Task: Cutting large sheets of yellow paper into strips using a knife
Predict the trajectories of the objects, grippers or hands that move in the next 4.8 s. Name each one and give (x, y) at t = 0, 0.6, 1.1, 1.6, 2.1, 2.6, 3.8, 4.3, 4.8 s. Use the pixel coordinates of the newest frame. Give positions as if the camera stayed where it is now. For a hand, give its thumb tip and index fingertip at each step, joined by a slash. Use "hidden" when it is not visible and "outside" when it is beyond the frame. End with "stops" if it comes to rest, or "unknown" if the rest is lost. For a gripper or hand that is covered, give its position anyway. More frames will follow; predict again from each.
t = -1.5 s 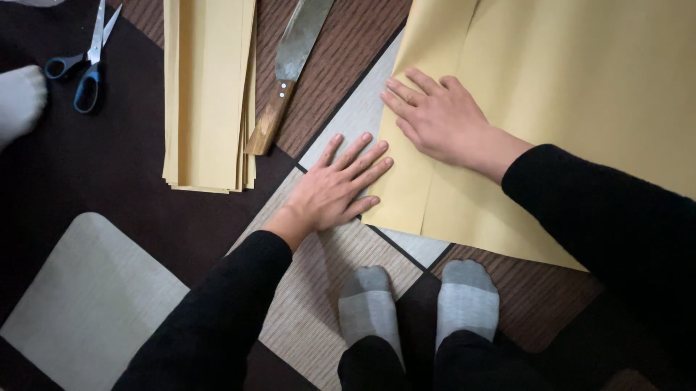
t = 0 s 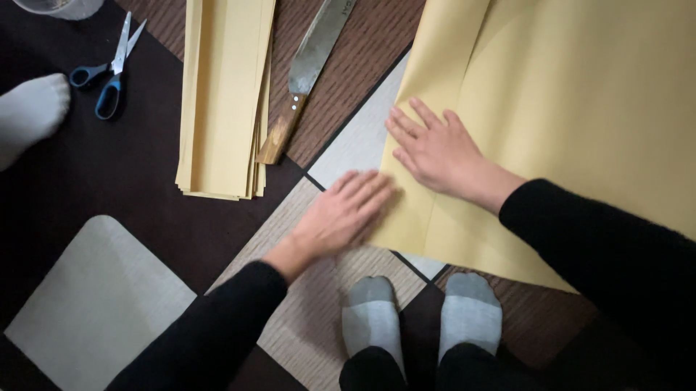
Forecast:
large yellow paper sheet: (565, 98) (561, 75) (554, 60) (561, 64) (569, 40) (565, 24) outside outside outside
left hand: (380, 214)/(393, 185) (381, 194)/(394, 158) (385, 193)/(396, 152) (380, 190)/(394, 153) (383, 186)/(397, 147) (383, 174)/(396, 139) (408, 65)/(420, 23) stops
right hand: (397, 152)/(390, 122) (401, 130)/(390, 106) (415, 78)/(407, 49) (403, 134)/(388, 105) (416, 64)/(405, 37) (413, 27)/(408, 3) (421, 11)/outside outside outside

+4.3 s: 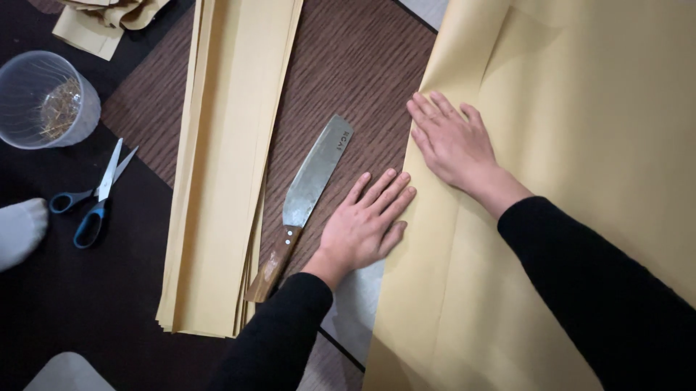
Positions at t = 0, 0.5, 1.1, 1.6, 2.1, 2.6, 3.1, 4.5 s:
large yellow paper sheet: (565, 174) (569, 174) (588, 197) (575, 191) (578, 182) (577, 180) (584, 168) (579, 174)
left hand: (402, 226)/(413, 188) (404, 221)/(414, 185) (408, 245)/(419, 208) (409, 250)/(416, 212) (406, 248)/(414, 211) stops
right hand: (415, 132)/(409, 104) (408, 123)/(411, 92) (411, 136)/(423, 99) (417, 102)/(433, 64) (414, 73)/(433, 37) (411, 75)/(432, 40) (424, 37)/(445, 1) (412, 56)/(432, 20)

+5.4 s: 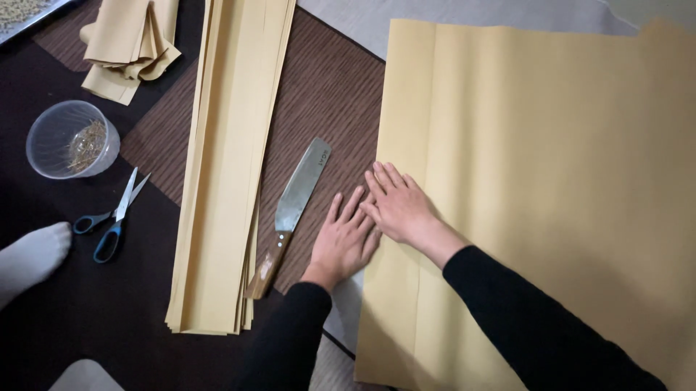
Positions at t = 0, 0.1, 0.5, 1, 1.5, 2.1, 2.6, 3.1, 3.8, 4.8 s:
large yellow paper sheet: (533, 195) (532, 199) (526, 198) (511, 196) (502, 205) (497, 215) (497, 225) (497, 238) (490, 238) (484, 237)
knife with wooden handle: (289, 215) (289, 215) (289, 215) (289, 215) (289, 215) (292, 249) (315, 363) outside outside outside
left hand: (377, 231)/(381, 204) (379, 250)/(382, 219) (374, 339)/(372, 300) (355, 285)/(358, 255) (349, 359)/(348, 325) (289, 293)/(277, 257) outside/(291, 386) outside outside outside
right hand: (363, 206)/(369, 173) (361, 204)/(369, 172) (366, 200)/(373, 167) (384, 274)/(385, 238) (386, 278)/(387, 243) (387, 284)/(388, 248) (388, 282)/(394, 247) (391, 285)/(399, 248) (386, 288)/(389, 250) (387, 291)/(391, 252)

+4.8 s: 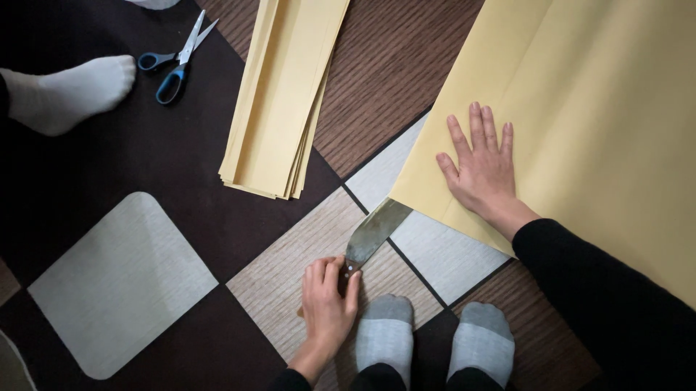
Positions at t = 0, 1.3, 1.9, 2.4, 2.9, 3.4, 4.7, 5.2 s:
large yellow paper sheet: (582, 109) (585, 117) (590, 119) (596, 123) (596, 124) (598, 125) stops
knife with wooden handle: (364, 241) (370, 227) (375, 211) (373, 232) (372, 224) (377, 212) (386, 183) (384, 197)
left hand: (357, 274)/(344, 259) (365, 256)/(350, 241) (372, 239)/(358, 227) (365, 259)/(352, 245) (366, 254)/(353, 239) (371, 240)/(358, 227) (383, 213)/(369, 200) (379, 225)/(368, 212)
right hand: (440, 156)/(454, 117) (440, 160)/(452, 121) (438, 161)/(448, 125) (437, 179)/(455, 138) (438, 180)/(459, 138) (437, 181)/(459, 139) (432, 183)/(453, 142) (431, 187)/(452, 146)

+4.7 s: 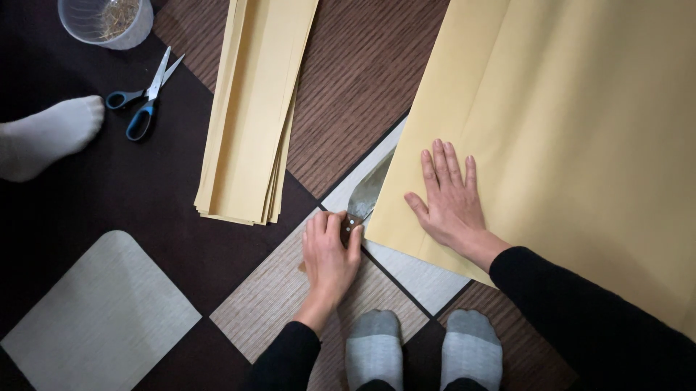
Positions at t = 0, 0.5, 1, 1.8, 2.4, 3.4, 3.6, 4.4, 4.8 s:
large yellow paper sheet: (560, 130) (564, 128) (567, 128) (567, 126) (570, 124) (580, 115) (585, 110) (594, 58) (584, 66)
knife with wooden handle: (362, 200) (361, 213) (362, 202) (367, 182) (370, 166) (375, 139) (379, 128) stops
left hand: (361, 229)/(347, 217) (358, 241)/(346, 229) (358, 229)/(345, 217) (363, 212)/(350, 199) (367, 193)/(353, 181) (372, 167)/(357, 153) (389, 174)/(384, 146) (412, 172)/(414, 144) (373, 153)/(353, 124)
right hand: (408, 195)/(425, 153) (408, 200)/(425, 157) (408, 201)/(425, 158) (408, 199)/(424, 158) (408, 198)/(423, 156) (409, 196)/(425, 152) (409, 192)/(425, 150) (441, 25)/outside (441, 23)/outside

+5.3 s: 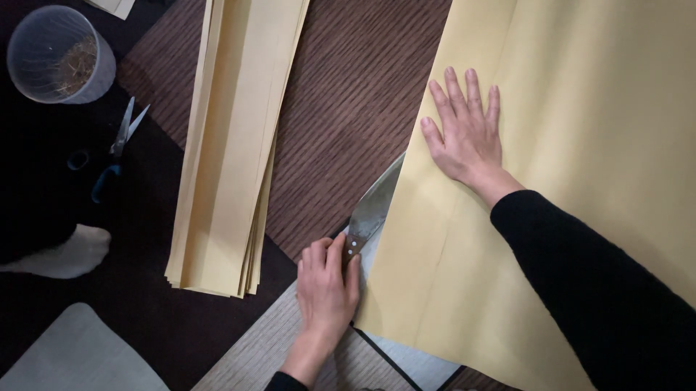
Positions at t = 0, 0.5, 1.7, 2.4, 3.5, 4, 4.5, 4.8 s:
large yellow paper sheet: (565, 168) (568, 168) (578, 165) (584, 164) (595, 166) (595, 161) (600, 159) (603, 154)
knife with wooden handle: (364, 220) (367, 212) (378, 173) (384, 148) (397, 128) (401, 112) (405, 93) (407, 81)
left hand: (355, 258)/(340, 234) (357, 248)/(343, 227) (373, 211)/(358, 189) (377, 186)/(363, 164) (389, 167)/(376, 142) (394, 151)/(380, 126) (398, 131)/(384, 108) (401, 120)/(386, 97)
right hand: (426, 120)/(436, 81) (428, 118)/(437, 79) (431, 115)/(448, 73) (432, 112)/(450, 69) (432, 109)/(454, 63) stops

